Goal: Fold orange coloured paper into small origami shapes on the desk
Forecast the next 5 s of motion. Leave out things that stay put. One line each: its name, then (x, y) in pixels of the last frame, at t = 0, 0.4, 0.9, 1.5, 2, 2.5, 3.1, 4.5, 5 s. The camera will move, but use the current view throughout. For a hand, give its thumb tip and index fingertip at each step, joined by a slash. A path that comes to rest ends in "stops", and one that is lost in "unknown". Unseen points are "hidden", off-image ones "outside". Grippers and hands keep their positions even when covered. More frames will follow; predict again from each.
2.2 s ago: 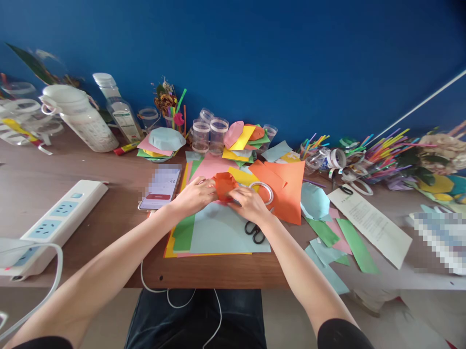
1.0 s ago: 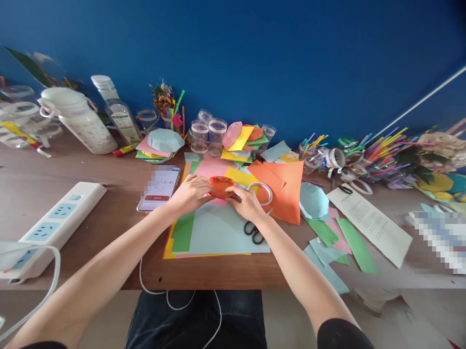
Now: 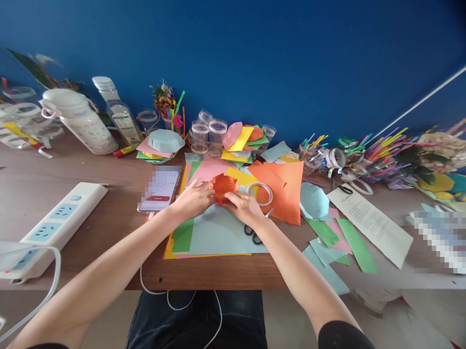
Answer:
left hand: (216, 198)/(215, 201) (220, 198)/(218, 200) (216, 196)/(215, 202) (216, 194)/(214, 198) (217, 196)/(220, 198) (214, 193)/(216, 198) (212, 194)/(219, 199) (211, 193)/(218, 196) (208, 192)/(219, 192)
right hand: (222, 204)/(221, 199) (225, 200)/(221, 194) (227, 197)/(221, 189) (226, 198)/(221, 194) (225, 200)/(220, 194) (229, 200)/(223, 191) (230, 198)/(226, 188) (238, 194)/(228, 190) (230, 200)/(226, 193)

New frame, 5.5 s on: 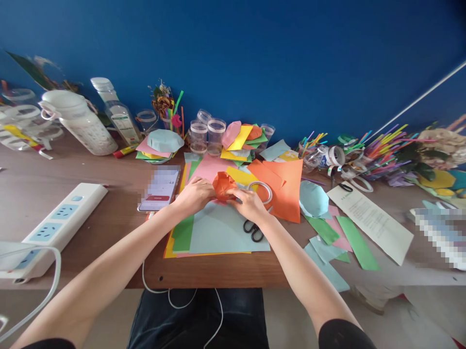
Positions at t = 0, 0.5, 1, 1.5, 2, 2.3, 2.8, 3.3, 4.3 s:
left hand: (217, 194)/(217, 197) (226, 199)/(225, 200) (223, 198)/(224, 201) (223, 198)/(223, 200) (218, 194)/(217, 195) (221, 196)/(219, 193) (222, 198)/(223, 200) (217, 197)/(218, 201) (217, 197)/(219, 202)

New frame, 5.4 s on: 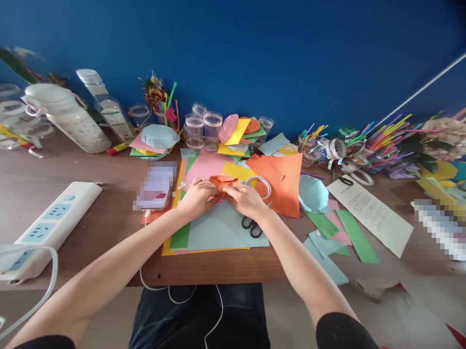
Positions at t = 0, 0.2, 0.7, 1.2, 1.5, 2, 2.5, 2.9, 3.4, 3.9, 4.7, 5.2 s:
right hand: (228, 196)/(222, 190) (226, 195)/(220, 187) (229, 196)/(224, 187) (228, 195)/(222, 187) (227, 195)/(220, 186) (234, 194)/(225, 188) (230, 196)/(225, 190) (226, 200)/(222, 195) (221, 203)/(217, 190) (223, 198)/(218, 188) stops

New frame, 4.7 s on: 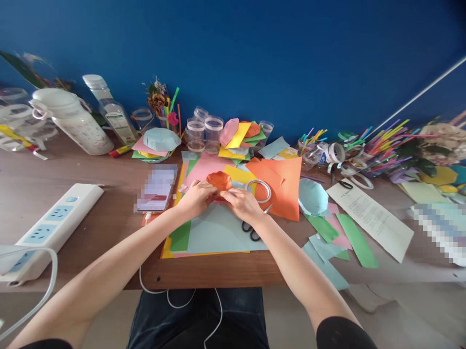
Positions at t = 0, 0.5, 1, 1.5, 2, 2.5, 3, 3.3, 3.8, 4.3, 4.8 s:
right hand: (221, 200)/(217, 196) (221, 200)/(218, 191) (222, 200)/(217, 189) (220, 201)/(215, 192) (235, 197)/(224, 190) (222, 200)/(219, 194) (225, 196)/(221, 189) (222, 199)/(219, 189) (221, 198)/(217, 189) (227, 196)/(218, 193) (222, 200)/(219, 189)

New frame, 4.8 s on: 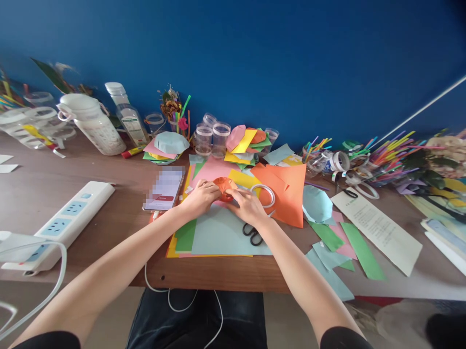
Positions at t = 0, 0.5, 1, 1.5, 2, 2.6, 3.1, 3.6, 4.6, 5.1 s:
left hand: (217, 195)/(219, 200) (225, 199)/(221, 201) (224, 201)/(223, 200) (225, 200)/(224, 201) (225, 202)/(224, 202) (221, 198)/(224, 200) (222, 203)/(224, 203) (221, 198)/(222, 203) (219, 197)/(220, 200) (221, 201)/(224, 203)
right hand: (227, 203)/(224, 192) (230, 201)/(224, 193) (235, 197)/(229, 193) (231, 202)/(225, 194) (232, 201)/(227, 194) (234, 202)/(227, 193) (233, 202)/(227, 195) (232, 199)/(226, 196) (232, 205)/(224, 195) (247, 195)/(232, 186)

